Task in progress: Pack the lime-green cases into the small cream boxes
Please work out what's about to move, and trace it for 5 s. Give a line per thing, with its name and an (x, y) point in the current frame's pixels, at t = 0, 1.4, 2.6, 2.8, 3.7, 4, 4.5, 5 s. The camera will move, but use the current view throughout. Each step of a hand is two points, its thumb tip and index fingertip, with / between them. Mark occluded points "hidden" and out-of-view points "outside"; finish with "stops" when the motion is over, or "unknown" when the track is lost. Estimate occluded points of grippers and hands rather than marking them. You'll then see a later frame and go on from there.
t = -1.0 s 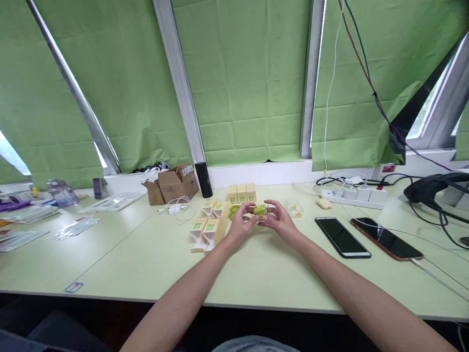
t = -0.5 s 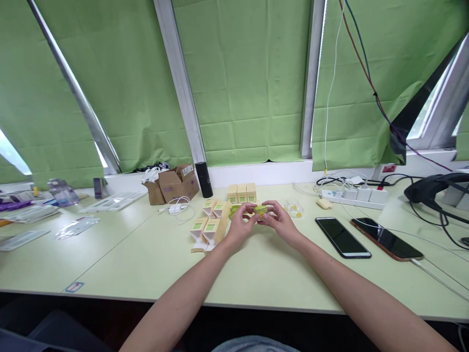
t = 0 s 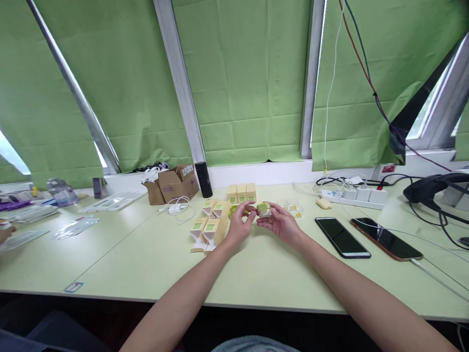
lime-green case with clear base: (263, 209) (260, 213) (259, 223) stops
small cream box with green label: (213, 231) (213, 231) (213, 231) (213, 231) (213, 231) (221, 229) (222, 224) (236, 204)
left hand: (255, 211)/(255, 204) (265, 220)/(258, 204) (261, 230)/(260, 217) (262, 231)/(261, 218) (217, 212)/(211, 212) (220, 230)/(212, 228) (226, 231)/(219, 220) (235, 210)/(232, 201)
right hand: (269, 208)/(265, 204) (263, 219)/(269, 200) (274, 216)/(272, 209) (274, 216)/(272, 209) (276, 215)/(273, 208) (275, 214)/(273, 208) (274, 214)/(272, 208) (271, 210)/(270, 207)

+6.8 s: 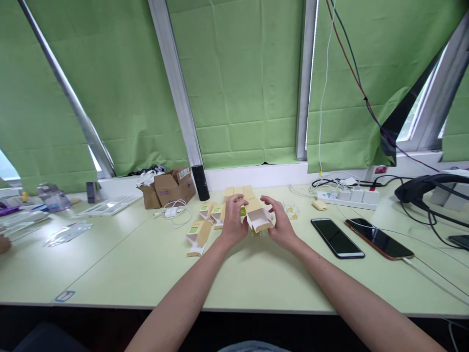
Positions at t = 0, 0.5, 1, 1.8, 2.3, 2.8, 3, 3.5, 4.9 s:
small cream box with green label: (256, 215) (254, 217) (238, 199) (252, 209) (254, 211) (256, 211) (256, 211) (255, 210) (259, 209)
left hand: (247, 215)/(248, 205) (250, 216)/(247, 206) (249, 211)/(240, 200) (249, 207)/(240, 195) (251, 208)/(247, 201) (256, 217)/(250, 203) (257, 216)/(251, 203) (254, 213)/(250, 203) (261, 219)/(255, 202)

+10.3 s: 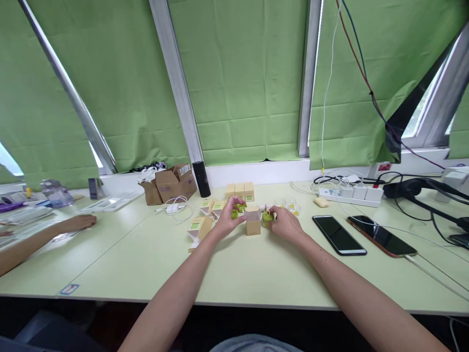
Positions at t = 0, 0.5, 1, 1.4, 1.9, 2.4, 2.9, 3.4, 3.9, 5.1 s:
lime-green case with clear base: (268, 219) (267, 219) (268, 218) (268, 218) (269, 216) (263, 203) (261, 207) (258, 216) (256, 221) (256, 225)
left hand: (248, 217)/(244, 207) (249, 213)/(252, 215) (247, 208)/(250, 207) (244, 215)/(249, 206) (240, 223)/(248, 206) (243, 223)/(252, 206) stops
right hand: (272, 224)/(269, 215) (271, 222)/(268, 215) (271, 222)/(268, 215) (271, 223)/(269, 216) (272, 220)/(270, 213) (265, 207)/(265, 197) (264, 212)/(262, 202) (263, 220)/(258, 211) (261, 221)/(257, 220) (260, 218)/(256, 222)

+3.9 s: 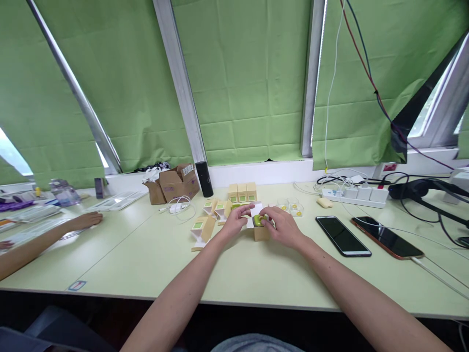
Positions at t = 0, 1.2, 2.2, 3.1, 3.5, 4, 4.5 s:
left hand: (247, 223)/(256, 206) (247, 223)/(256, 206) (251, 220)/(255, 207) (260, 217)/(250, 207) stops
right hand: (264, 221)/(260, 220) (263, 218)/(259, 221) (276, 218)/(268, 207) (274, 219)/(268, 207) (272, 217)/(268, 207) (267, 215)/(266, 207) (263, 218)/(264, 209)

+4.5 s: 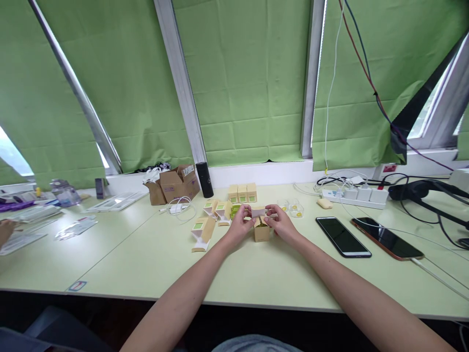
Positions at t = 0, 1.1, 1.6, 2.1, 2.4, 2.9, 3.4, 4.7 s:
left hand: (259, 219)/(252, 212) (258, 218)/(254, 219) (253, 218)/(253, 216) (254, 223)/(254, 224) (253, 225)/(253, 227) (254, 226)/(253, 229) (254, 225)/(252, 231) (246, 215)/(249, 221)
right hand: (264, 218)/(265, 210) (265, 219)/(263, 211) (267, 220)/(267, 219) (269, 224)/(268, 224) (269, 225)/(269, 225) (269, 228)/(271, 228) (270, 229)/(272, 230) (279, 223)/(276, 216)

